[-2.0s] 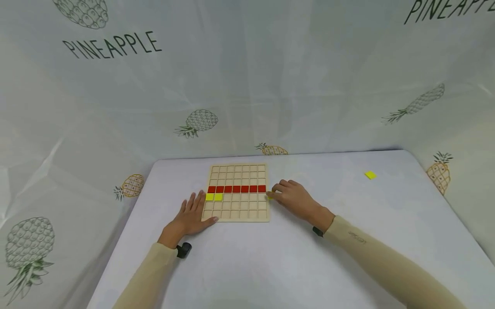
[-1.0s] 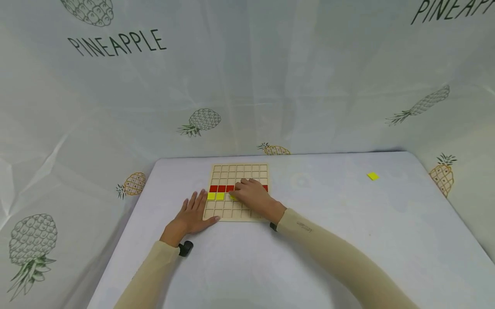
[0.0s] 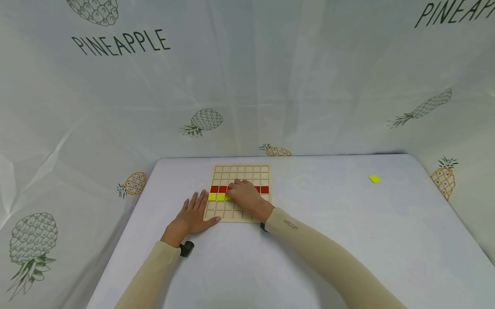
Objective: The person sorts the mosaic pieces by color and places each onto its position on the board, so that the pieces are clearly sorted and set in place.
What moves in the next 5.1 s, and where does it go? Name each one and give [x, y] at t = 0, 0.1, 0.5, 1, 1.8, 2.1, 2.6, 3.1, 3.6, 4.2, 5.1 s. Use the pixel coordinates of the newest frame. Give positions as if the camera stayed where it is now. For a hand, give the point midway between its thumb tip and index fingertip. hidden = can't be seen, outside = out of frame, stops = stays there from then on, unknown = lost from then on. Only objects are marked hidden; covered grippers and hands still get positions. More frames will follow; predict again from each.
yellow square mosaic tile: [375, 179] [375, 179] [375, 179] [375, 179] [375, 179] [375, 179] [374, 178] [374, 177] [372, 178] [368, 182] [302, 182]
right hand: [230, 199] [231, 199] [234, 203] [234, 205] [277, 192] [307, 189] [353, 185] [377, 185] [380, 182] [374, 184] [307, 185]

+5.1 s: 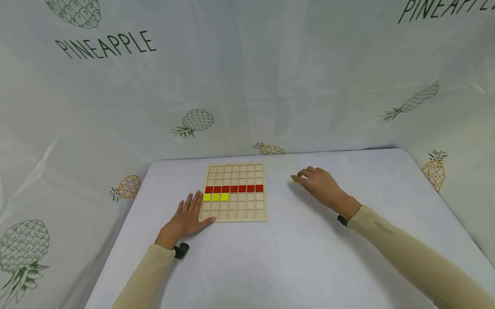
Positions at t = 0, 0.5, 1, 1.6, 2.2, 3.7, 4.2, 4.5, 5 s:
yellow square mosaic tile: [295, 179] [275, 183] [259, 185] [236, 194] stops
right hand: [300, 182] [279, 187] [260, 192] [240, 197] [234, 200] [232, 205] [233, 207] [232, 209] [238, 205]

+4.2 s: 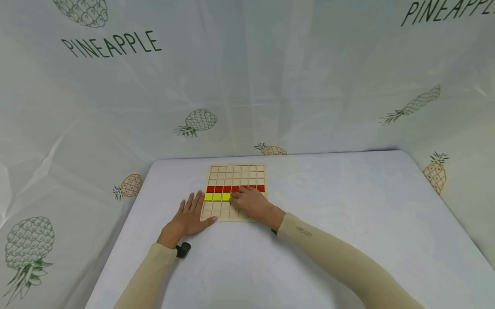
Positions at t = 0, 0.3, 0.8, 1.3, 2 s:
right hand: [234, 206] [233, 209] [239, 205] [261, 197] [290, 192]

